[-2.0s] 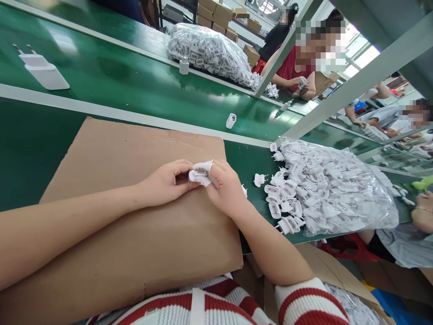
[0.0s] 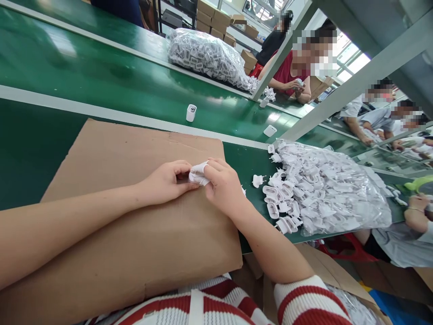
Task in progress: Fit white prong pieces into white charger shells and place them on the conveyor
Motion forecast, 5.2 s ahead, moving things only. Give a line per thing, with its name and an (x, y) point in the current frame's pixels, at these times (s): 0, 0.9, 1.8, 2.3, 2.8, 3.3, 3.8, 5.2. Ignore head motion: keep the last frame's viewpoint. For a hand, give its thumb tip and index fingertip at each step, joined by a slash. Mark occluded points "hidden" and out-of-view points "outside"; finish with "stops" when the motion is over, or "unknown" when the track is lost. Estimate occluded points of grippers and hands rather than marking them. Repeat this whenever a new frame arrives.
white charger shell: (194, 178) (189, 151) (122, 83) (122, 83) (122, 83) (122, 83) (122, 83) hidden
white prong piece: (199, 174) (193, 146) (121, 70) (121, 70) (121, 70) (121, 70) (121, 70) hidden
white charger shell: (191, 113) (191, 113) (152, 95) (200, 166) (198, 169) (202, 178) stops
white prong piece: hidden hidden (239, 186) (213, 177) (214, 172) (218, 169) (207, 174) (203, 176)
left hand: (202, 185)/(196, 181) (193, 156)/(188, 148) (163, 100)/(149, 96) (201, 176)/(199, 165) (200, 178)/(197, 170) (202, 188)/(201, 178) (204, 188)/(200, 180) (204, 188)/(200, 183)
right hand: (209, 179)/(202, 183) (223, 199)/(220, 168) (243, 189)/(238, 187) (231, 163)/(228, 162) (206, 184)/(212, 167) (215, 171)/(216, 153) (207, 173)/(208, 164) (208, 179)/(209, 185)

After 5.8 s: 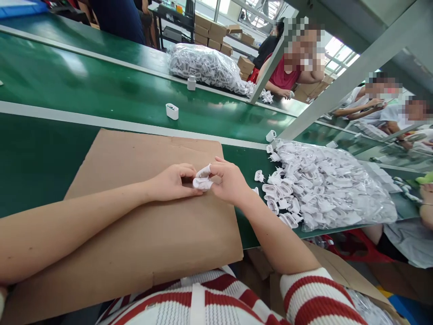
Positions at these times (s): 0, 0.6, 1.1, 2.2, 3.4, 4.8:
white charger shell: (201, 185) (203, 170) hidden (72, 87) stops
white prong piece: (202, 181) (201, 160) hidden (60, 74) stops
white charger shell: (172, 111) (172, 111) (172, 111) (175, 136) (193, 180) (174, 121)
white prong piece: hidden hidden (252, 187) (215, 169) (196, 175) (171, 114)
left hand: (203, 191)/(198, 187) (205, 170)/(200, 164) unknown
right hand: (213, 184)/(204, 182) (225, 190)/(225, 166) (245, 191)/(244, 180) (212, 171)/(210, 165) (204, 177)/(200, 181) (258, 179)/(259, 168)

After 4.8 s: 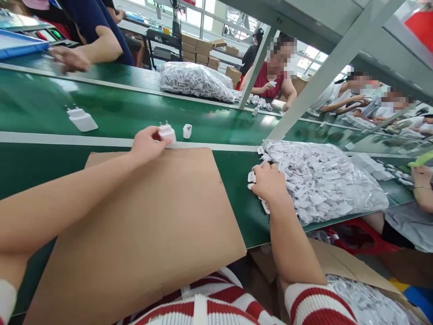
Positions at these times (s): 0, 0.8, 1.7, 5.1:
white charger shell: (167, 135) outside stops
white prong piece: (164, 129) outside stops
white charger shell: (187, 131) (182, 131) (190, 184) (85, 118)
white prong piece: hidden (229, 171) (198, 175) (77, 106)
left hand: (172, 143)/(167, 136) (184, 137)/(181, 131) (196, 191)/(194, 186) unknown
right hand: (252, 182)/(252, 171) (224, 180)/(226, 161) (200, 178)/(196, 174) (187, 189)/(184, 179)

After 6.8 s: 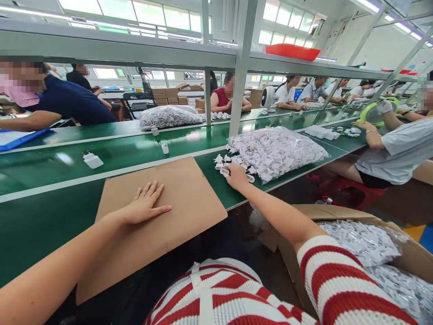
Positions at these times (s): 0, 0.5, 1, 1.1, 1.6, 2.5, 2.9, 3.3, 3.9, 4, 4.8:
white charger shell: (165, 148) (165, 148) (162, 148) (167, 154) (173, 172) (171, 175) (171, 176) (172, 177) (176, 179) (177, 179) (182, 183)
white prong piece: (225, 172) (187, 173) (192, 174) (191, 173) (188, 179) (187, 182) (186, 181) (187, 181) (186, 180) (187, 181) (184, 183)
left hand: (169, 207)/(162, 186) (168, 161)/(154, 155) (164, 151)/(159, 150) (170, 160)/(167, 156) (183, 181)/(183, 180) (182, 182)/(181, 182) (182, 182)/(182, 183) (181, 181)/(180, 184) (182, 183)/(181, 185) (183, 183)/(181, 185) (183, 179)/(181, 181)
right hand: (228, 174)/(225, 170) (181, 170)/(185, 168) (186, 168)/(186, 165) (185, 167)/(187, 163) (186, 172)/(181, 170) (184, 175)/(180, 180) (182, 175)/(175, 175) (186, 176)/(178, 179) (187, 176)/(184, 179) (187, 177)/(185, 179) (187, 175)/(181, 174)

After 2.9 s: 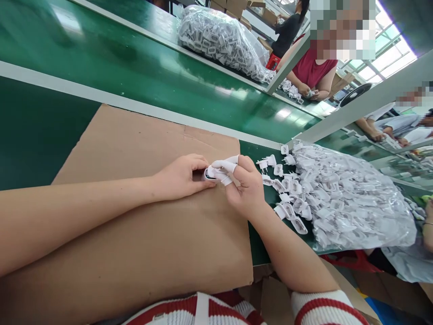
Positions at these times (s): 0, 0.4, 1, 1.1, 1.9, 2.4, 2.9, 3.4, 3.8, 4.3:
white charger shell: (210, 174) (210, 175) (211, 177) (212, 178) (210, 173) (206, 137) (187, 116) (161, 85) stops
white prong piece: (214, 171) (215, 170) (216, 172) (217, 174) (206, 166) (199, 127) (183, 107) (157, 73) stops
white charger shell: hidden (289, 130) (289, 130) (289, 130) (289, 130) (289, 130) (289, 130) (274, 133) (259, 136) (226, 176)
white prong piece: hidden hidden hidden hidden hidden hidden (254, 153) (223, 169) (257, 149) (225, 166)
left hand: (216, 184)/(213, 181) (218, 183)/(210, 182) (217, 186)/(210, 184) (218, 187)/(211, 185) (221, 181)/(212, 177) (223, 148)/(212, 138) unknown
right hand: (224, 175)/(212, 169) (227, 177)/(213, 175) (230, 180)/(226, 186) (230, 181)/(227, 187) (228, 176)/(220, 170) (252, 161)/(260, 150) (258, 160)/(254, 149) (222, 183)/(219, 171) (254, 145)/(252, 143) (234, 169)/(225, 162)

